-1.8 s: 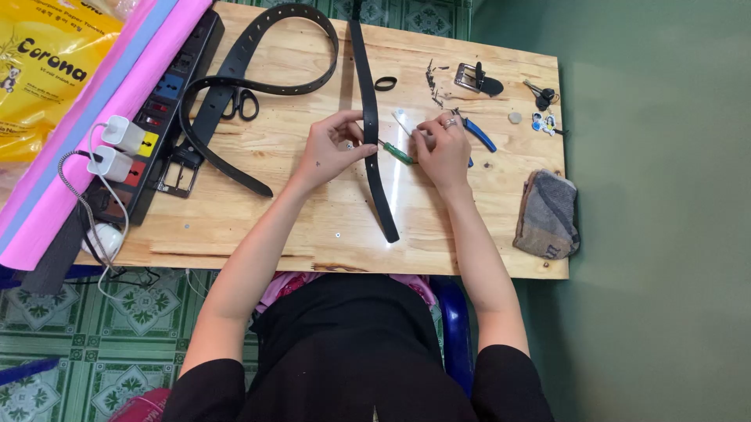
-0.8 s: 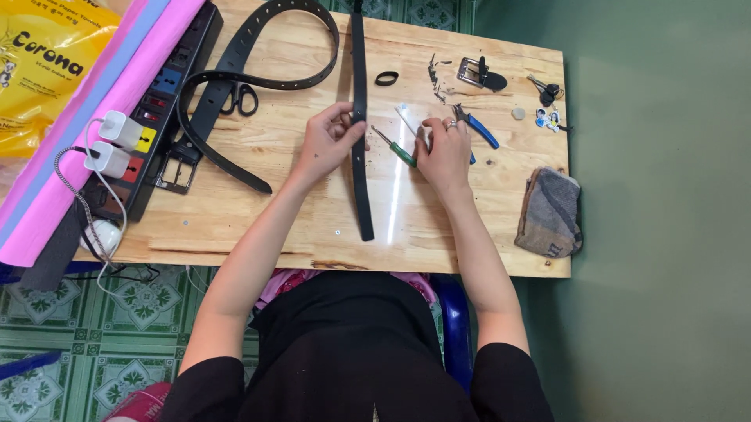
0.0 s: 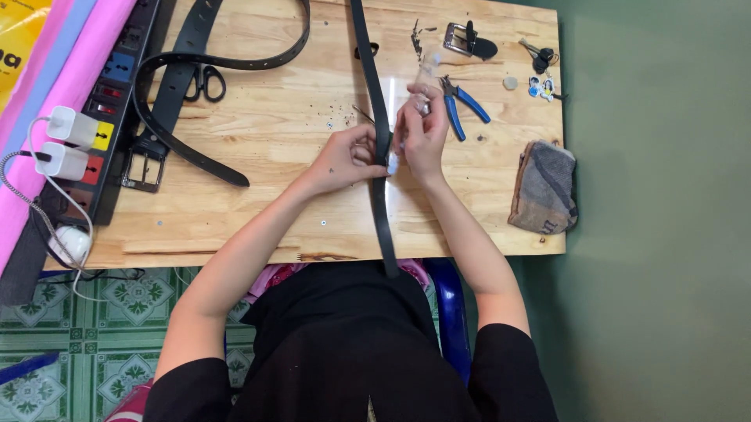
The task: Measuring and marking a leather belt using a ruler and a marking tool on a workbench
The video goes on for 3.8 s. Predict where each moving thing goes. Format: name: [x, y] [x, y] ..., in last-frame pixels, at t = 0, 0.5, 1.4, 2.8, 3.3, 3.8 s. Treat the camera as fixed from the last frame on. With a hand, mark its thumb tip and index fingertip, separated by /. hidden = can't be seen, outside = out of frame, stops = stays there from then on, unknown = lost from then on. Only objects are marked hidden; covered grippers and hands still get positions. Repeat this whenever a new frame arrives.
black leather belt strap without buckle: [383, 138] [383, 138] [372, 127] stops
clear plastic ruler: [414, 110] [411, 101] [421, 99] [419, 100] [409, 104] [398, 72]
left hand: [389, 175]/[385, 148] [390, 175]/[386, 148] [381, 161]/[376, 133] [380, 159]/[376, 128] [374, 152]/[372, 110] [372, 145]/[377, 114]
right hand: [409, 103]/[411, 88] [411, 98]/[408, 80] [418, 97]/[425, 97] [388, 109]/[393, 90] [404, 107]/[392, 109] [405, 107]/[392, 96]

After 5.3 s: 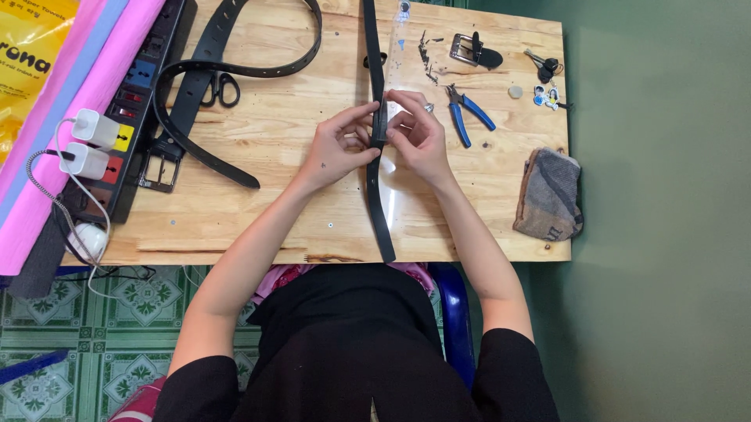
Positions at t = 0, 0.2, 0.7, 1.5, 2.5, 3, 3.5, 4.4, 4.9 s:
green-handled screwdriver: [395, 141] [395, 141] [395, 141] [395, 141] [395, 141] [395, 141] [395, 141] [422, 115] [424, 138]
left hand: [379, 152]/[376, 105] [383, 153]/[377, 97] [384, 154]/[379, 100] [386, 148]/[376, 101] [385, 147]/[376, 112] [383, 145]/[378, 112] [381, 139]/[378, 114] [374, 130]/[369, 108] [373, 131]/[367, 109]
right hand: [387, 129]/[391, 88] [391, 128]/[398, 86] [388, 130]/[398, 88] [386, 133]/[395, 90] [380, 134]/[389, 94] [380, 136]/[391, 96] [379, 136]/[388, 96] [411, 115]/[415, 111] [411, 139]/[413, 132]

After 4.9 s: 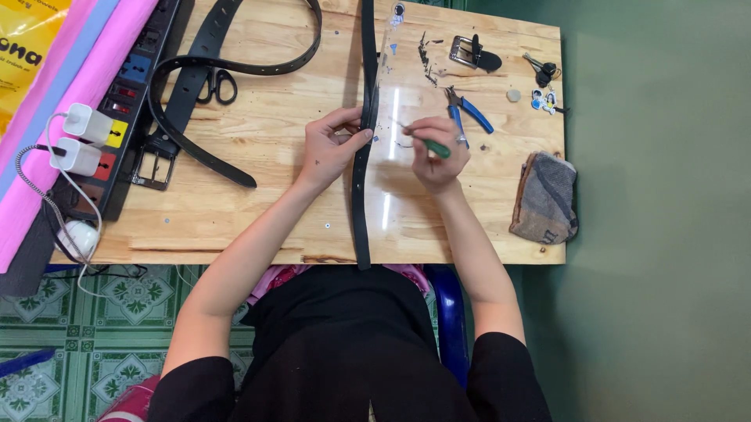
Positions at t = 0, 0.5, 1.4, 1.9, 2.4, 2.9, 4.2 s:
clear plastic ruler: [385, 67] [387, 70] [389, 74] [389, 74] [388, 74] [389, 75] [377, 108]
green-handled screwdriver: [424, 140] [402, 140] [400, 147] [400, 148] [399, 148] [399, 149] [387, 152]
right hand: [411, 141]/[413, 134] [392, 139]/[394, 137] [387, 147]/[389, 144] [386, 149]/[388, 145] [385, 149]/[387, 146] [385, 149]/[387, 146] [376, 150]/[376, 147]

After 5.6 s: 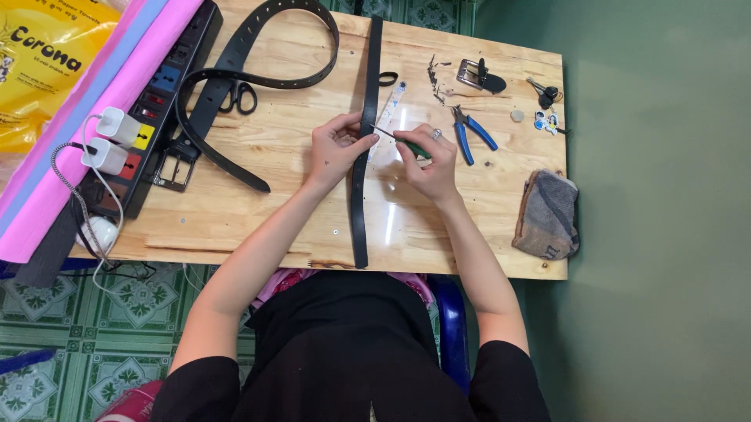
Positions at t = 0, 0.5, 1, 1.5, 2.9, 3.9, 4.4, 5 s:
black leather belt strap without buckle: [365, 136] [365, 136] [367, 137] [367, 138] [348, 137] stops
green-handled screwdriver: [402, 142] [399, 143] [400, 143] [400, 144] [378, 146] [375, 141] stops
left hand: [379, 136]/[366, 112] [378, 137]/[368, 113] [376, 138]/[369, 115] [375, 140]/[369, 116] [359, 127]/[358, 119] [359, 126]/[358, 119] [359, 127]/[359, 121] [357, 131]/[358, 125]
right hand: [398, 139]/[394, 133] [396, 141]/[390, 136] [397, 140]/[391, 138] [397, 141]/[390, 139] [382, 155]/[373, 141] stops

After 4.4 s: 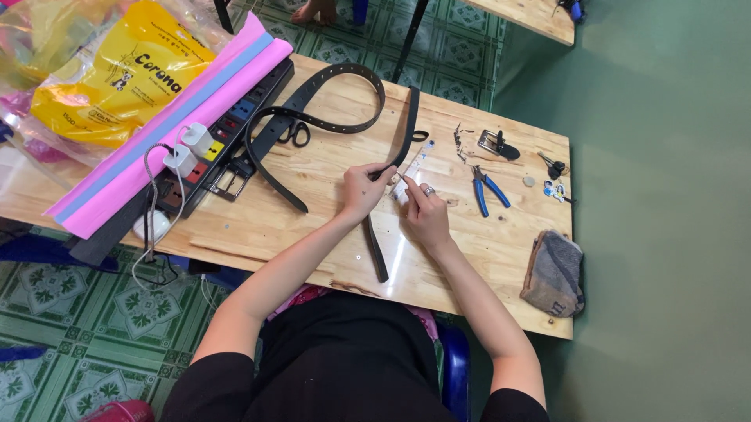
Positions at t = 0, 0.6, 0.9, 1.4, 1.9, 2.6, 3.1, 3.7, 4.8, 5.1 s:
left hand: [393, 169]/[393, 164] [391, 172]/[393, 167] [392, 177]/[397, 171] [393, 177]/[397, 175] [393, 179]/[399, 173] [393, 178]/[399, 166] [394, 175]/[400, 163] [392, 175]/[400, 162] [396, 183]/[401, 166] [399, 183]/[398, 163]

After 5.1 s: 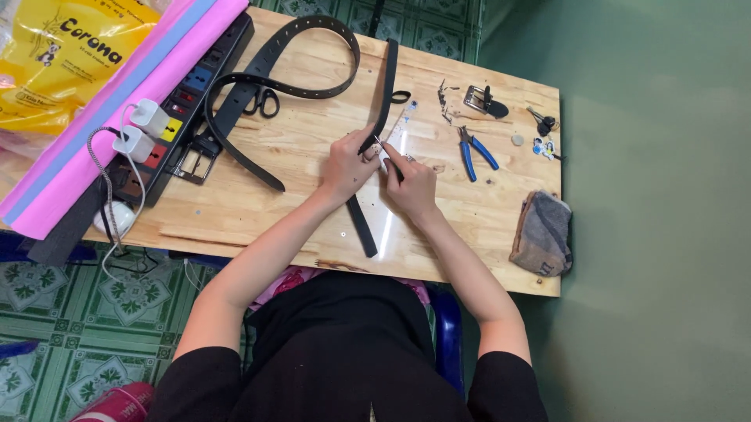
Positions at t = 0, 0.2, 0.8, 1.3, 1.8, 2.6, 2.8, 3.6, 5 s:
left hand: [380, 151]/[377, 129] [368, 157]/[374, 123] [368, 135]/[376, 120] [373, 136]/[373, 133] [375, 141]/[380, 132] [374, 149]/[380, 140] stops

